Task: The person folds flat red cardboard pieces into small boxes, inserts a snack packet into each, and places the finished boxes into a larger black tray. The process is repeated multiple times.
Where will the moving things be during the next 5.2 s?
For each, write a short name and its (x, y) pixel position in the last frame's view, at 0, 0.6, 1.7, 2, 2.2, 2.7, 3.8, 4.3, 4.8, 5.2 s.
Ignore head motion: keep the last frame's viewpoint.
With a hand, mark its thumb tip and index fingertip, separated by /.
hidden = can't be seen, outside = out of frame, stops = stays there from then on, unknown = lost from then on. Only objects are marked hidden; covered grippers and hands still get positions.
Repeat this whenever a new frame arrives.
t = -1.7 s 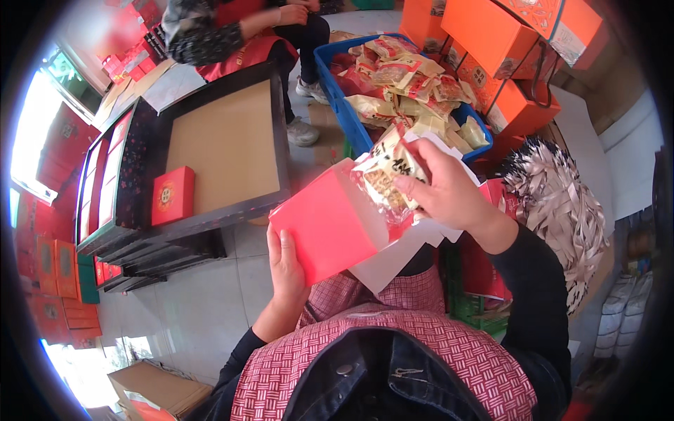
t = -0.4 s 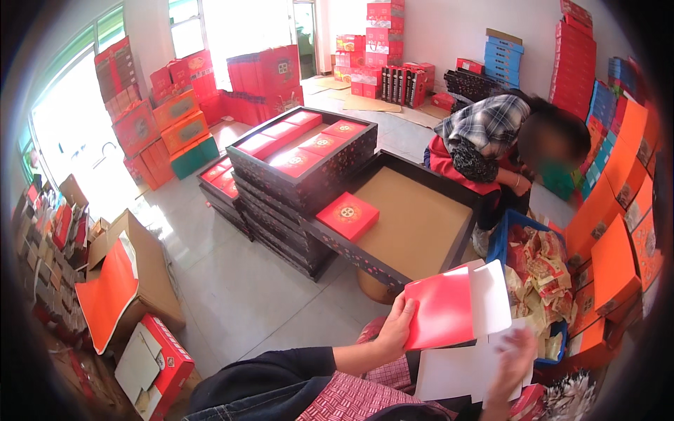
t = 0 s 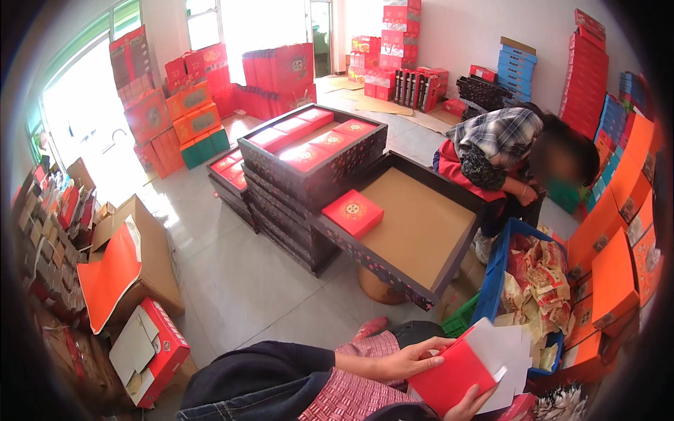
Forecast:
red cardboard box with round emblem: (453, 379) (427, 387) (426, 391) (427, 388) (425, 389) (424, 389) (420, 393) stops
left hand: (443, 358)/(454, 344) (435, 374)/(437, 367) (424, 385)/(426, 363) (425, 387)/(436, 344) (424, 389)/(440, 350) (424, 381)/(429, 372) (423, 375)/(421, 368) (425, 378)/(421, 370) (426, 380)/(424, 369) (430, 386)/(434, 376)
right hand: (478, 385)/(491, 373) (441, 396)/(456, 389) (443, 378)/(445, 365) (444, 380)/(445, 367) (443, 384)/(442, 373) (443, 378)/(441, 367) (460, 387)/(462, 380) (462, 390)/(463, 384) (458, 395)/(459, 389) (457, 387)/(457, 385)

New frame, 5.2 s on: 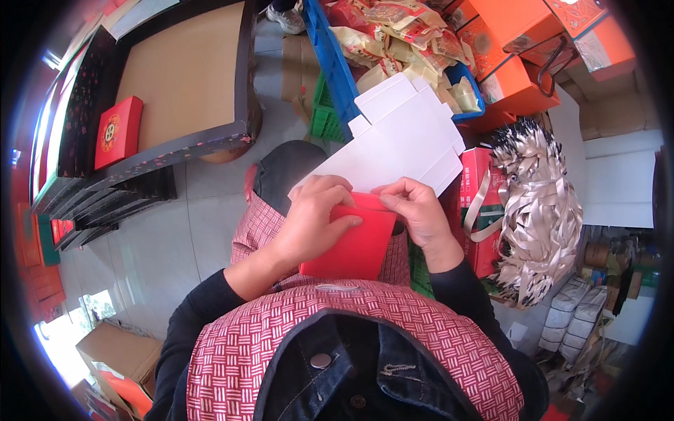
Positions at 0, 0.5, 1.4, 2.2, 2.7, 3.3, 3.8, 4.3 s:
red cardboard box with round emblem: (352, 237) (350, 238) (337, 239) (342, 244) (336, 247) (336, 245) (300, 210) (294, 151)
left hand: (350, 220)/(343, 207) (347, 216)/(338, 211) (346, 227)/(330, 194) (338, 235)/(327, 208) (312, 235)/(325, 218) (324, 233)/(328, 197) (270, 169)/(270, 157) (230, 164)/(264, 155)
right hand: (384, 195)/(383, 191) (387, 201)/(381, 193) (378, 205)/(367, 201) (379, 227)/(381, 221) (381, 226)/(383, 227) (392, 216)/(388, 216) (369, 224)/(320, 162) (319, 192)/(312, 167)

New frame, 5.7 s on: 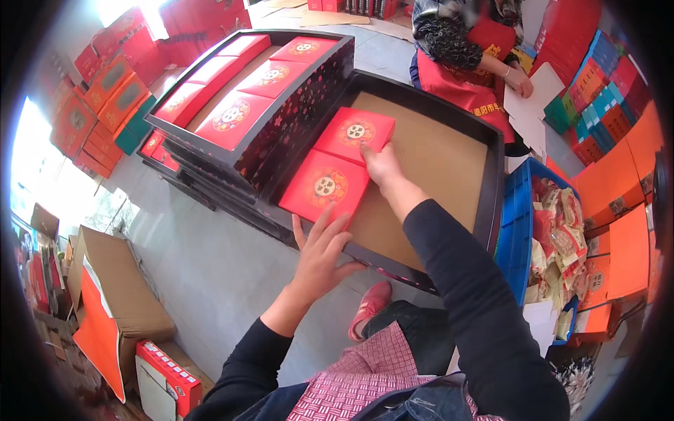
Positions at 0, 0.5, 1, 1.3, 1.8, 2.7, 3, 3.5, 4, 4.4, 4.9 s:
red and white cardboard box blank: (535, 326) (535, 326) (535, 326) (535, 326) (517, 366) (512, 351) (513, 356) (516, 357) (523, 386) (495, 387) (466, 401)
left hand: (360, 268)/(347, 236) (362, 269)/(353, 244) (437, 356)/(453, 344) (443, 339)/(455, 329) (427, 350)/(443, 349) (470, 363)/(465, 359) (474, 367)/(464, 367) (479, 374)/(479, 368) (510, 419)/(511, 407) (500, 401)/(499, 388) (442, 384)/(454, 348)
right hand: (367, 143)/(373, 143) (407, 187)/(398, 186) unknown

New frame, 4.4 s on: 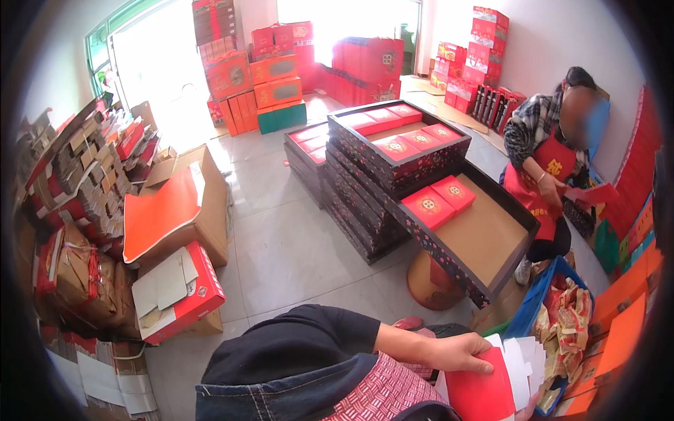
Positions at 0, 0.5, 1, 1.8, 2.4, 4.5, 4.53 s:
red and white cardboard box blank: (482, 384) (420, 385) (429, 393) (417, 392) (412, 391) stops
left hand: (490, 372)/(489, 371) (443, 366)/(463, 340) (453, 380)/(464, 370) (445, 372)/(442, 372) (449, 371)/(448, 372) (455, 361)/(453, 366) (455, 361)/(453, 366)
right hand: (491, 378)/(494, 357) (478, 391)/(469, 381) (477, 374)/(472, 371) (473, 374)/(464, 367) (470, 370)/(466, 358) (466, 388)/(464, 368) (467, 388)/(464, 368)

